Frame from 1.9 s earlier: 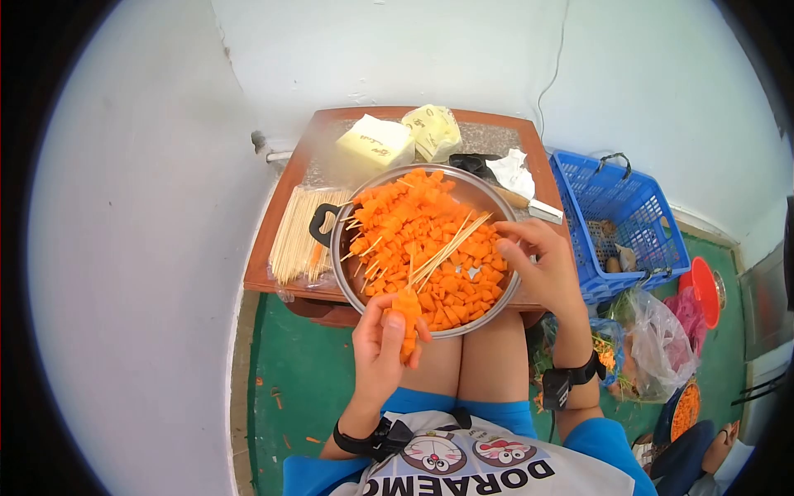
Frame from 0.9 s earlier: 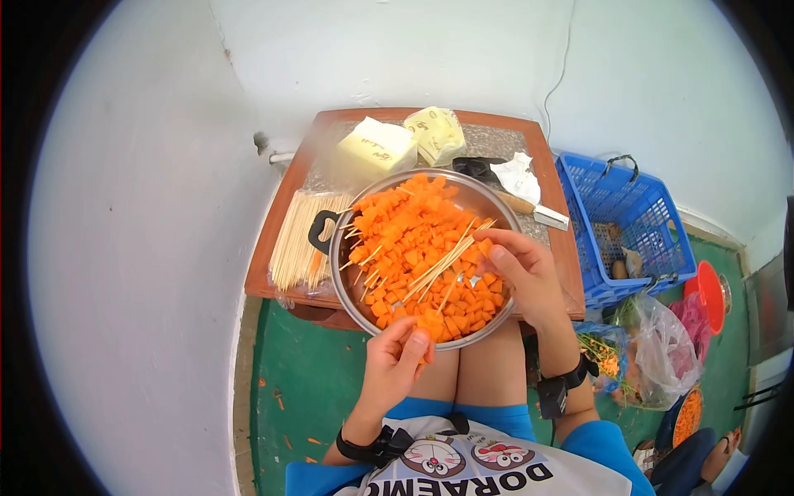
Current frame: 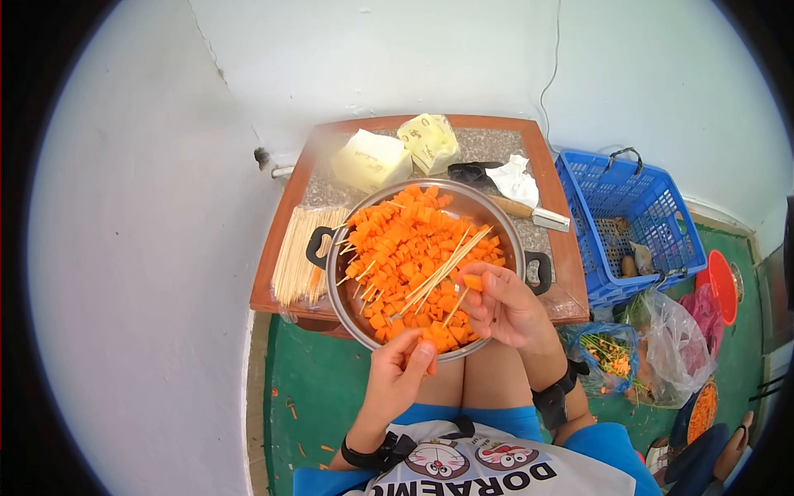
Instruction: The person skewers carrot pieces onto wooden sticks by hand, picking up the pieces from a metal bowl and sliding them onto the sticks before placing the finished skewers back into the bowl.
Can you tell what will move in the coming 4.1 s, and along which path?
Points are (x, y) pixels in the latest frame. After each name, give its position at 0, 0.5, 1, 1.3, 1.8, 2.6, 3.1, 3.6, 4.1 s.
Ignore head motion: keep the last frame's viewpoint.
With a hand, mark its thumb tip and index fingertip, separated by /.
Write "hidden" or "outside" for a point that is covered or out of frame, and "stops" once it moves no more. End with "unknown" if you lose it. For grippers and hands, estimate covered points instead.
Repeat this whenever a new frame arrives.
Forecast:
wooden skewer with carrot pieces: (437, 337) (434, 338) (433, 339) (438, 358) (440, 356) (441, 376) (436, 376) (440, 369) (435, 346)
carrot piece: (473, 281) (470, 284) (467, 285) (476, 309) (490, 325) (488, 341) (482, 339) (483, 331) (444, 334)
left hand: (427, 339)/(434, 351) (426, 343)/(435, 350) (425, 344)/(431, 357) (427, 352)/(444, 366) (439, 359)/(443, 352) (432, 378)/(451, 378) (427, 374)/(445, 386) (427, 361)/(451, 382) (432, 346)/(439, 356)
right hand: (490, 274)/(459, 272) (488, 274)/(455, 276) (477, 283)/(454, 277) (483, 319)/(466, 300) (488, 337)/(472, 315) (484, 360)/(470, 331) (481, 355)/(462, 328) (480, 342)/(458, 320) (452, 336)/(434, 321)

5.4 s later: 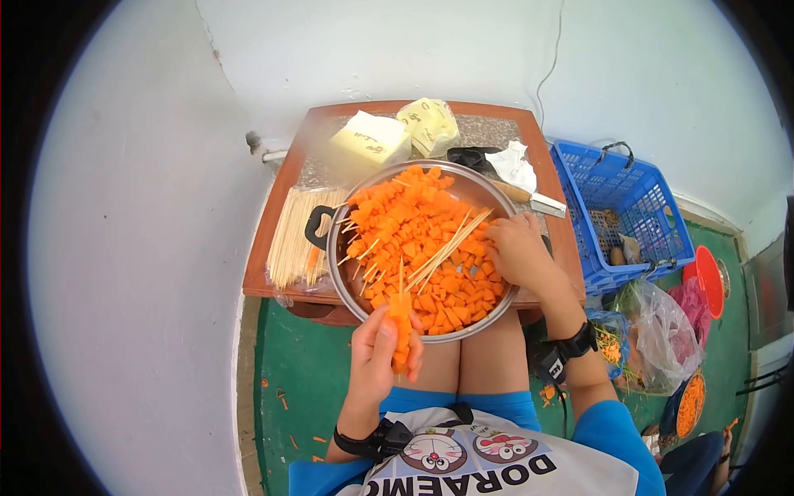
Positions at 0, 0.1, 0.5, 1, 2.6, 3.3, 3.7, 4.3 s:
wooden skewer with carrot pieces: (401, 320) (400, 321) (413, 317) (444, 317) hidden (447, 322) (447, 323) (455, 332)
carrot piece: (401, 301) (400, 302) (416, 300) (449, 307) hidden (453, 312) (453, 313) (463, 321)
carrot piece: hidden hidden hidden (483, 258) (480, 268) (484, 268) (482, 269) (486, 281)
left hand: (383, 318)/(416, 325) (383, 318)/(416, 325) (400, 315)/(424, 325) (440, 322)/(441, 342) unknown
right hand: (490, 247)/(491, 241) (483, 252)/(484, 241) (472, 238)/(475, 222) (498, 235)/(467, 255) (494, 249)/(462, 266) (500, 253)/(469, 261) (496, 256)/(469, 262) (491, 282)/(474, 276)

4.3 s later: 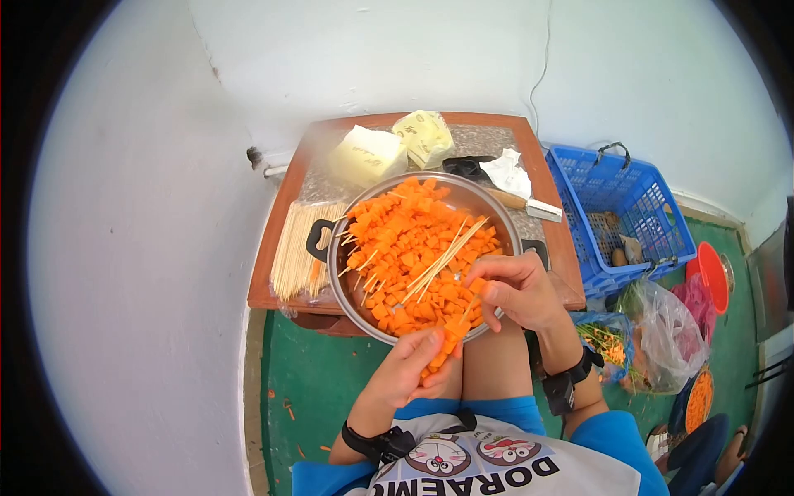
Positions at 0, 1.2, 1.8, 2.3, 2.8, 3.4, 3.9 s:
wooden skewer with carrot pieces: (450, 337) (431, 316) (408, 319) (413, 320) (433, 322) stops
carrot piece: (478, 286) (438, 293) (413, 298) (420, 299) (442, 305) stops
left hand: (437, 329)/(456, 354) (423, 318)/(438, 329) (401, 322)/(421, 329) (407, 324)/(423, 330) (429, 328)/(435, 345) stops
right hand: (482, 287)/(466, 282) (508, 234)/(507, 249) (494, 254)/(502, 254) (487, 269)/(486, 257) (478, 258)/(453, 255) (483, 262)/(458, 262) (478, 268)/(456, 266)

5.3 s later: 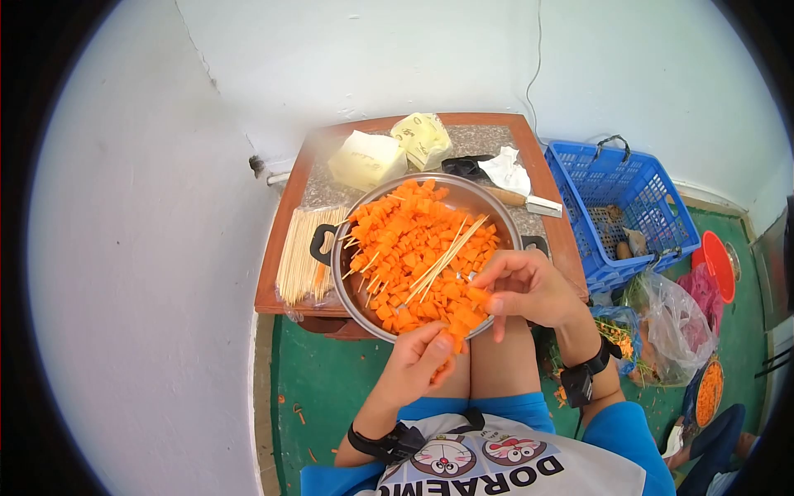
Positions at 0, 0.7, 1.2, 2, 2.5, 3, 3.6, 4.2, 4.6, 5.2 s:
wooden skewer with carrot pieces: (455, 330) (419, 315) (415, 317) (425, 316) (433, 318) (438, 320) (438, 322) (441, 328) stops
carrot piece: (478, 295) (428, 287) (424, 293) (434, 294) (444, 295) (449, 299) (449, 303) (454, 309) stops
carrot piece: hidden hidden hidden (459, 260) (466, 260) (466, 263) (458, 265) (465, 280) stops
left hand: (447, 332)/(458, 351) (412, 319)/(428, 329) (406, 324)/(423, 333) (419, 323)/(428, 336) (428, 323)/(436, 338) (433, 326)/(438, 342) (430, 326)/(436, 345) (432, 332)/(440, 349) stops
right hand: (488, 308)/(473, 294) (485, 244)/(494, 245) (487, 270)/(483, 267) (467, 261)/(455, 249) (480, 250)/(456, 245) (479, 253)/(461, 252) (471, 272)/(454, 253) (480, 275)/(459, 264) (483, 278)/(455, 270) (481, 279)/(457, 276)

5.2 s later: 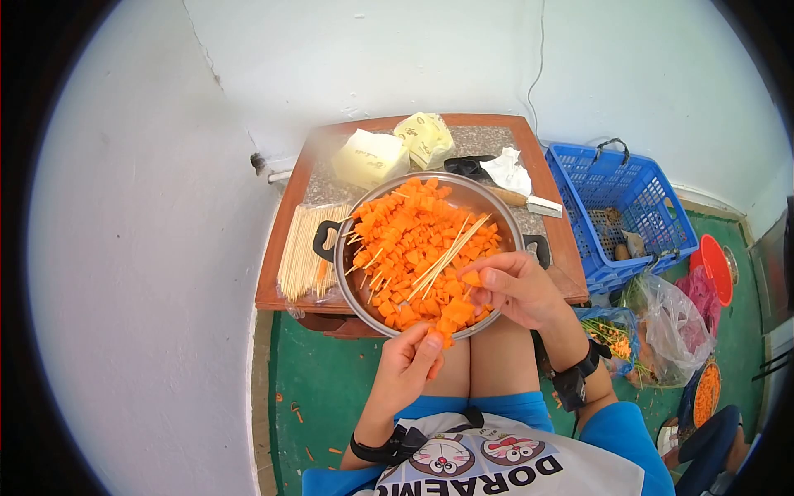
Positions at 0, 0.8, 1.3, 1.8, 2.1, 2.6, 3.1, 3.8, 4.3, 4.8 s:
wooden skewer with carrot pieces: (447, 325) (448, 321) (449, 321) (458, 323) (450, 319) (415, 309) (412, 315) (431, 313) (434, 308) (444, 298)
carrot piece: (471, 278) (471, 285) (471, 286) (476, 290) (472, 288) (423, 276) (418, 287) (446, 285) hidden hidden
left hand: (435, 331)/(449, 345) (451, 331)/(440, 333) (457, 332)/(445, 328) (457, 336)/(457, 341) (452, 330)/(437, 321) (416, 324)/(423, 319) (400, 326)/(418, 327) (427, 326)/(425, 313) (429, 323)/(424, 309) (437, 307)/(439, 297)
right hand: (486, 274)/(462, 271) (483, 292)/(469, 274) (484, 294)/(471, 278) (489, 299)/(475, 285) (484, 299)/(473, 282) (492, 245)/(490, 237) (492, 265)/(494, 262) (468, 268)/(453, 259) (469, 270)/(453, 264) (476, 258)/(459, 255)

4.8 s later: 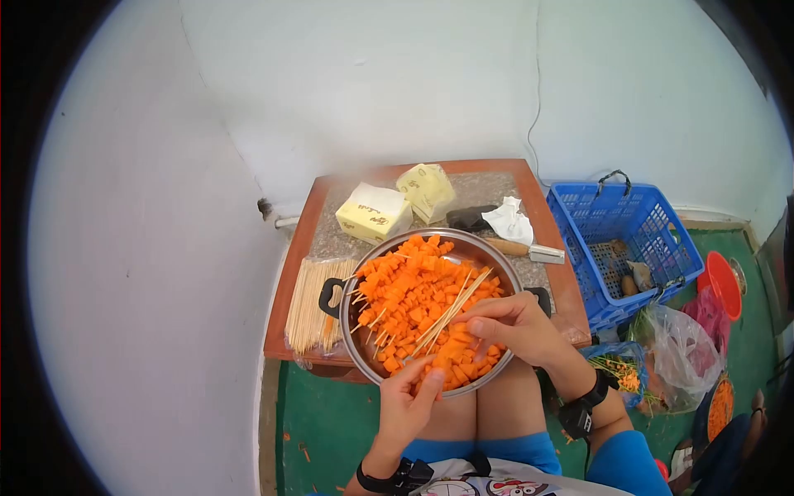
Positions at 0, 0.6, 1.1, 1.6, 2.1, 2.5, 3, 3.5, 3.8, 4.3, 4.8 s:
wooden skewer with carrot pieces: (447, 355) (433, 343) (392, 245) (401, 250) stops
bare wooden skewer: hidden hidden hidden hidden hidden hidden (457, 292) (302, 400) (312, 408) (361, 407) (377, 413)
left hand: (438, 369)/(440, 358) (420, 353)/(420, 344) (383, 258)/(386, 241) (390, 273)/(389, 247) (443, 345)/(426, 337) (443, 330)/(431, 319) (433, 329)/(426, 324) (312, 430)/(327, 427) (315, 438)/(331, 440) (352, 440)/(365, 439) (365, 442)/(374, 441)
right hand: (473, 326)/(457, 323) (487, 319)/(479, 309) (477, 333)/(490, 341) (473, 335)/(487, 340) (473, 340)/(486, 342) (474, 341)/(487, 341) (477, 340)/(485, 340) (483, 300)/(486, 299) (478, 310)/(481, 302) (485, 321)/(482, 314) (492, 329)/(487, 324)

